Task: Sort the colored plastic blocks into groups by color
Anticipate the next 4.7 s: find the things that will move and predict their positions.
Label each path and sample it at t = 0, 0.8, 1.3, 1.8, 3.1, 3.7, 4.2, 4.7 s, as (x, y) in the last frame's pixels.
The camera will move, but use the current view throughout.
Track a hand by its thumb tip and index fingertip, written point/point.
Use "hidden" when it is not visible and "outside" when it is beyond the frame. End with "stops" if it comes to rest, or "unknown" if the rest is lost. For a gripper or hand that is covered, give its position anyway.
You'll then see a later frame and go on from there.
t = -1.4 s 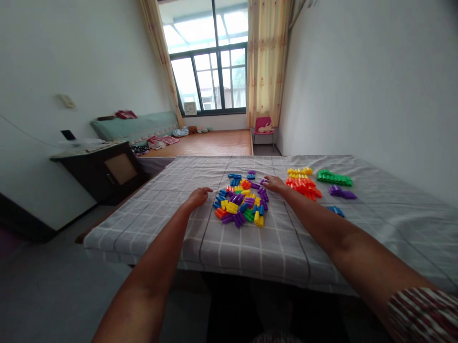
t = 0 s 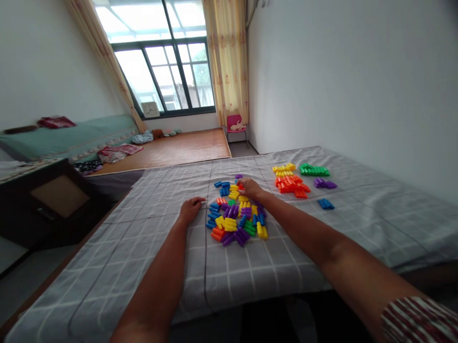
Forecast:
orange plastic block: (241, 186) (336, 187) (331, 184) (292, 195) (287, 197) stops
yellow plastic block: (233, 194) (233, 194) (233, 194) (233, 194) (233, 195) (272, 163) (289, 167) hidden
right hand: (240, 191)/(236, 185) (337, 193)/(336, 185) (332, 192)/(329, 185) (293, 197)/(291, 193) (236, 199)/(229, 196) (270, 168)/(269, 164) (288, 170)/(285, 166) unknown

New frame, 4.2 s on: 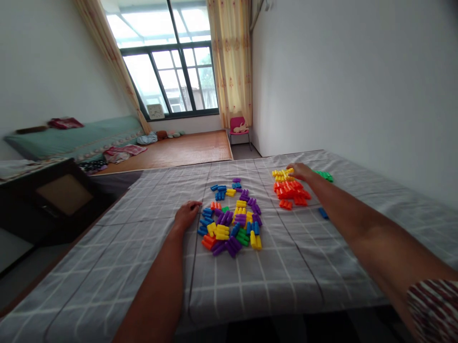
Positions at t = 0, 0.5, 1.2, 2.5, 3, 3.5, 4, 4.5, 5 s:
yellow plastic block: hidden (241, 204) (240, 208) (245, 200) (254, 197) (279, 168) hidden hidden hidden

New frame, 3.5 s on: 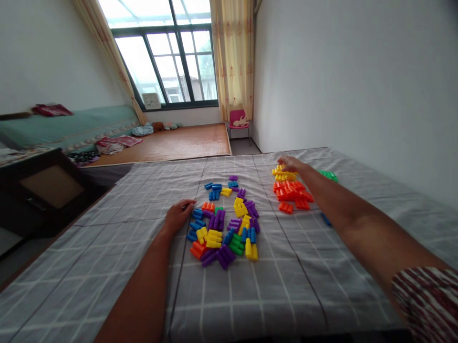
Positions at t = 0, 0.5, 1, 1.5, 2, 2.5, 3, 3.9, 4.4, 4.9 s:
yellow plastic block: (239, 203) (239, 203) (239, 203) (241, 201) (281, 172) hidden hidden hidden hidden hidden
yellow plastic block: (241, 211) (241, 211) (241, 211) (241, 211) (241, 211) (241, 211) (241, 211) (241, 211) (238, 187) (272, 168)
right hand: (283, 171)/(277, 164) (270, 174)/(264, 171) (243, 205)/(233, 205) (244, 208)/(237, 201) (281, 176)/(280, 171) (244, 186)/(240, 185) (232, 195)/(226, 191) (251, 184)/(245, 181) (245, 189)/(241, 183) (271, 170)/(274, 167)

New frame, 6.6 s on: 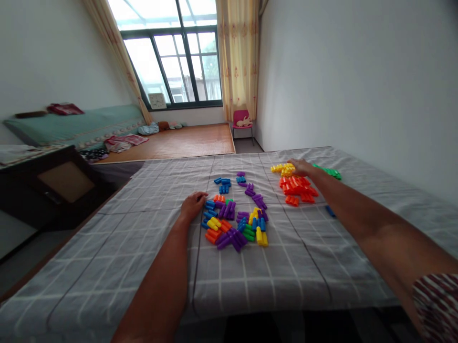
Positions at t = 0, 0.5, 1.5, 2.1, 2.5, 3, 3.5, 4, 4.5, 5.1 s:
yellow plastic block: (214, 224) (214, 224) (289, 163) hidden hidden hidden hidden hidden hidden hidden
yellow plastic block: (255, 212) (255, 212) (255, 212) (255, 212) (258, 207) (296, 157) (297, 163) hidden hidden hidden
yellow plastic block: hidden hidden (252, 218) (252, 218) (252, 218) (252, 218) (252, 218) (252, 218) (254, 216) (292, 156)

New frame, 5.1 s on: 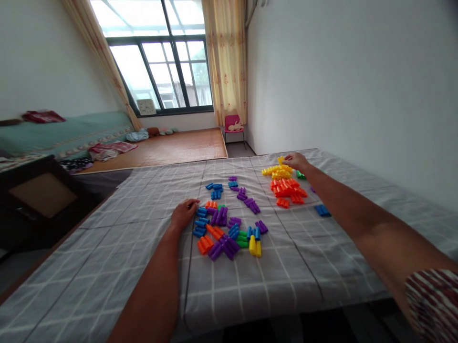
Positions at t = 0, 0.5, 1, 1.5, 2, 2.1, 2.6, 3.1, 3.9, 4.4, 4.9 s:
yellow plastic block: (255, 247) (255, 247) (255, 240) (251, 200) (229, 191) (243, 179) (267, 170) hidden hidden hidden hidden
blue plastic block: (253, 233) (253, 233) (254, 229) (241, 201) (201, 195) (197, 196) (199, 197) (203, 205) hidden hidden hidden
left hand: (196, 204)/(200, 203) (196, 204)/(200, 203) (197, 204)/(200, 202) (200, 201)/(203, 199) (202, 199)/(204, 198) (199, 197)/(200, 198) (202, 199)/(201, 201) (202, 200)/(203, 200) (201, 197)/(201, 199) (233, 179)/(231, 176) (230, 182)/(229, 184)
right hand: (282, 163)/(284, 163) (272, 169)/(274, 170) (260, 246)/(250, 236) (250, 207)/(249, 200) (229, 195)/(229, 189) (242, 183)/(244, 178) (265, 173)/(267, 168) (259, 176)/(263, 173) (269, 201)/(267, 207) (269, 205)/(270, 213) (269, 208)/(270, 215)

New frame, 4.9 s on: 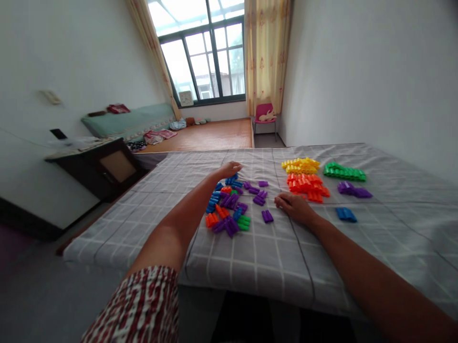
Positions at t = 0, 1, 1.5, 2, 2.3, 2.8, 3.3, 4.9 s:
bunch of mixed plastic blocks: (230, 202) (234, 210) (243, 211) (240, 210) stops
left hand: (244, 170)/(243, 173) (220, 194)/(222, 192) (229, 183)/(233, 181) (216, 184)/(221, 183) (217, 185)/(222, 184) (216, 185)/(220, 184) (216, 185)/(220, 184) (219, 187)/(223, 186)
right hand: (276, 200)/(278, 208) (271, 217)/(270, 209) (275, 212)/(265, 207) (274, 212)/(268, 204) (273, 215)/(274, 208) (270, 218)/(271, 209) (271, 219)/(271, 211) unknown

